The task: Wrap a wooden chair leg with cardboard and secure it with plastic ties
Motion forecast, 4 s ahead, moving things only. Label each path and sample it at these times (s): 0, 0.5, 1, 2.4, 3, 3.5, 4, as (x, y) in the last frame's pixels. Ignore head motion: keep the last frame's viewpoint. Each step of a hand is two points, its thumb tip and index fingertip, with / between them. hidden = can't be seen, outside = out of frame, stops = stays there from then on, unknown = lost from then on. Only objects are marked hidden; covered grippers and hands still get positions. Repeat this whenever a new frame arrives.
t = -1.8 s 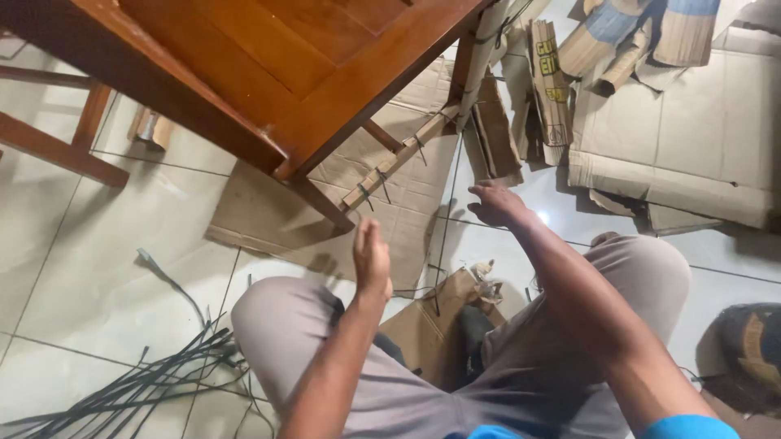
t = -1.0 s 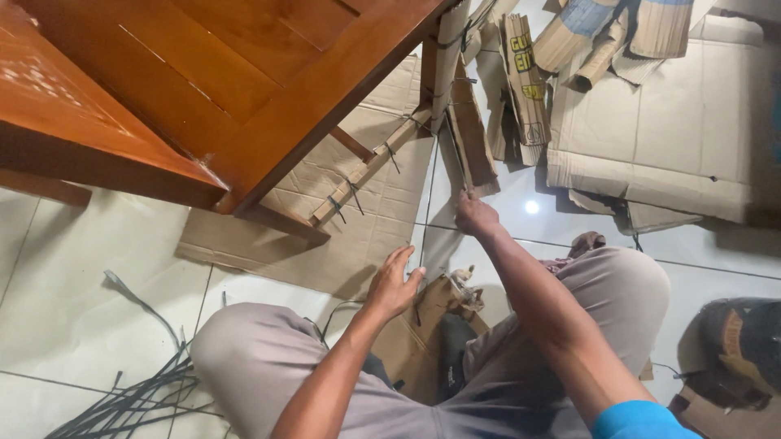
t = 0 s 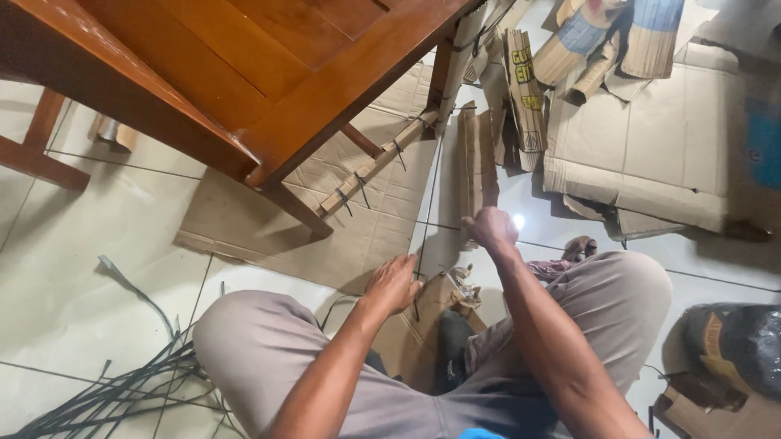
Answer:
creased brown cardboard strip: (478, 165) (472, 165) (478, 159) (398, 197) (500, 162) (512, 159) (512, 159)
curled brown cardboard strip: hidden hidden hidden (462, 170) (462, 170) (465, 150) (471, 157)
left hand: (417, 283)/(413, 257) (418, 287)/(415, 266) (416, 287)/(414, 268) (396, 235)/(379, 211) (433, 251)/(423, 226) (430, 255)/(423, 231) (416, 240)/(406, 218)
right hand: (467, 221)/(473, 234) (440, 233)/(439, 225) (471, 200)/(476, 196) (400, 259)/(399, 252) (488, 220)/(494, 214) (444, 210)/(441, 191) (455, 206)/(462, 191)

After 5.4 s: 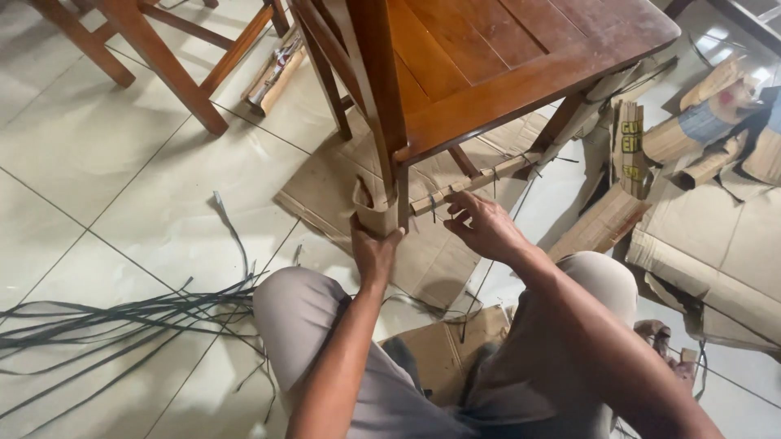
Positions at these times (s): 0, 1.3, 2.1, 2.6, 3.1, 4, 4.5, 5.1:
curled brown cardboard strip: (376, 212) (395, 192) (395, 194) (411, 218) (413, 217) (410, 225) (403, 226) (403, 226)
left hand: (404, 231)/(365, 209) (421, 190)/(383, 170) (422, 198)/(390, 176) (440, 211)/(412, 202) (440, 211)/(407, 197) (431, 236)/(376, 196) (346, 252)/(342, 242) (332, 296)/(332, 288)
right hand: (450, 223)/(448, 201) (423, 221)/(421, 199) (417, 212)/(408, 186) (440, 215)/(434, 212) (450, 226)/(446, 228) (454, 253)/(446, 247) (409, 303)/(404, 290) (389, 311)/(385, 297)

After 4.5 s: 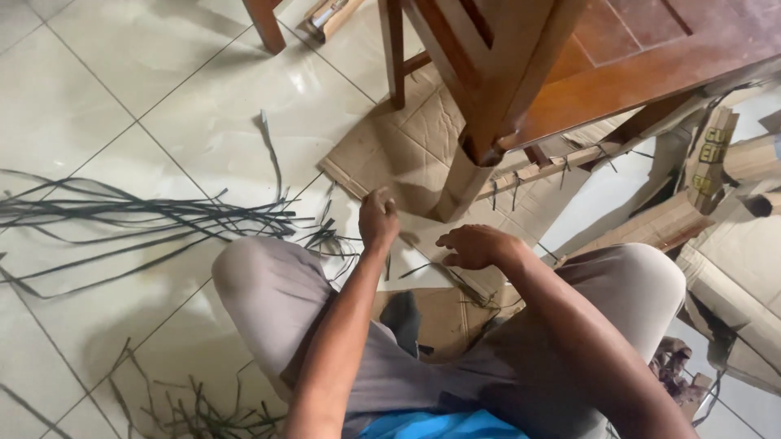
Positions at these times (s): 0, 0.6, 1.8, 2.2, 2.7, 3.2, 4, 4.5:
black plastic tie: hidden (375, 243) (369, 205) (410, 211) (448, 222) (483, 211) (487, 187) (478, 190)
left hand: (390, 201)/(387, 190) (363, 243)/(364, 236) (355, 198)/(346, 187) (416, 210)/(403, 192) (427, 200)/(419, 190) (477, 212)/(474, 203) (497, 189)/(477, 164) (452, 156)/(469, 154)
right hand: (448, 262)/(443, 249) (423, 267)/(418, 254) (413, 230)/(411, 222) (412, 227)/(407, 212) (472, 241)/(467, 247) (496, 219)/(494, 225) (484, 189)/(484, 182) (450, 185)/(480, 191)

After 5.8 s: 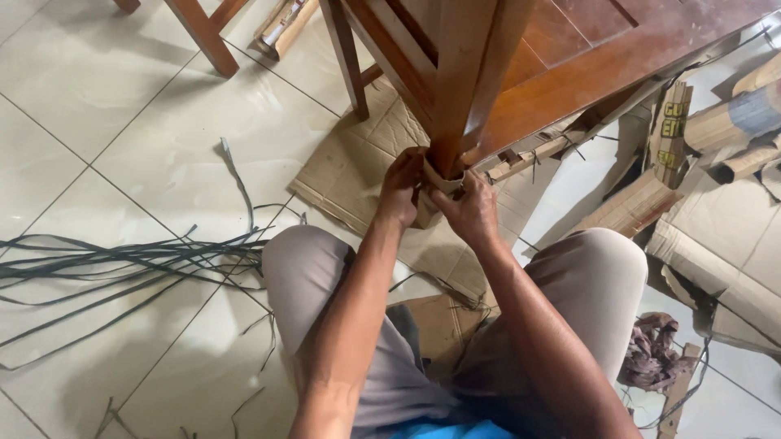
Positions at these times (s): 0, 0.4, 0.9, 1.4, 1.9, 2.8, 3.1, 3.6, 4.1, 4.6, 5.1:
black plastic tie: (421, 183) (414, 180) (432, 200) (440, 209) (431, 214) (434, 211) (445, 206) (448, 197) (446, 189) (450, 199) (447, 201)
left hand: (423, 153)/(430, 151) (416, 166)/(419, 175) (417, 191)/(415, 194) (437, 205)/(435, 206) (433, 209)/(432, 208) (435, 219)/(441, 213) (432, 215)/(422, 185) (435, 202)/(433, 180) (432, 194)/(438, 193) (442, 211)/(448, 210) (439, 201)/(441, 203)
right hand: (434, 195)/(452, 194) (429, 195)/(451, 186) (446, 198)/(462, 187) (448, 214)/(448, 217) (427, 253)/(426, 248) (434, 202)/(434, 204) (447, 194)/(449, 200) (457, 195)/(459, 200) (460, 203)/(455, 194) (461, 207)/(450, 201) (455, 201)/(455, 199)

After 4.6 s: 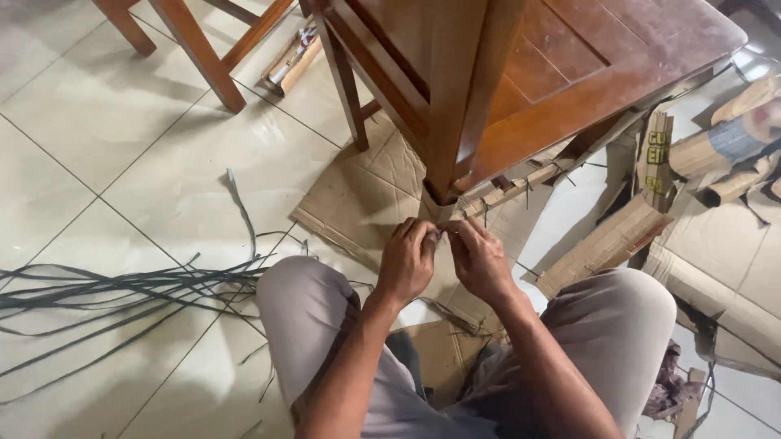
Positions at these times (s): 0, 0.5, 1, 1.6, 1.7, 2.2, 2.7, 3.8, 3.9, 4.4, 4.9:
black plastic tie: (439, 227) (437, 229) (441, 222) (441, 223) (441, 223) (441, 222) (437, 225) (438, 212) stops
left hand: (432, 239)/(438, 237) (429, 229)/(432, 231) (435, 217)/(429, 219) (440, 221)/(436, 223) (438, 221)/(435, 222) (438, 225)/(436, 226) (432, 235)/(435, 221) (404, 194)/(406, 204) (405, 188)/(407, 198) (405, 189)/(411, 202) (396, 190)/(405, 199)
right hand: (451, 234)/(440, 229) (444, 229)/(444, 227) (447, 226)/(448, 232) (445, 230)/(445, 233) (445, 230)/(445, 233) (444, 228)/(445, 225) (439, 232)/(438, 228) (453, 222)/(451, 220) (456, 220)/(450, 223) (471, 206)/(469, 213) (472, 209)/(467, 216)

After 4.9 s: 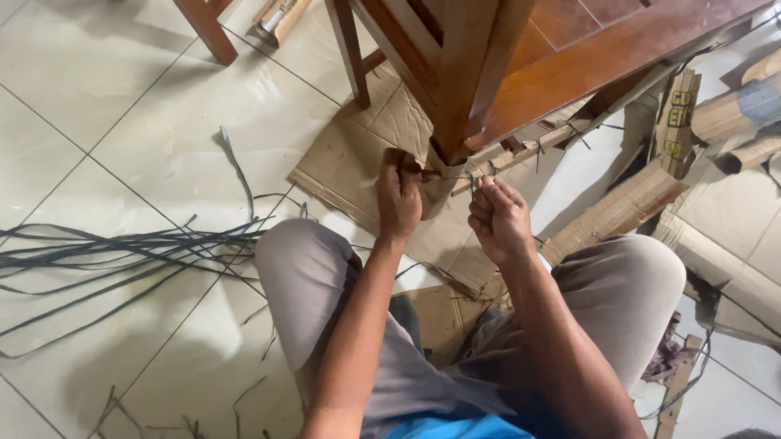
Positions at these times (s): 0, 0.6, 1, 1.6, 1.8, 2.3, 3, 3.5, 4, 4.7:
left hand: (407, 157)/(416, 167) (413, 154)/(420, 167) (418, 154)/(421, 167) (437, 184)/(443, 193) (438, 180)/(444, 188) (435, 187)/(454, 178) (443, 182)/(448, 178) stops
right hand: (487, 179)/(482, 186) (460, 185)/(463, 184) (463, 190)/(463, 191) (450, 193)/(446, 181) (442, 190)/(442, 187) (447, 184)/(450, 188) (453, 182)/(457, 189) (457, 184)/(451, 185) stops

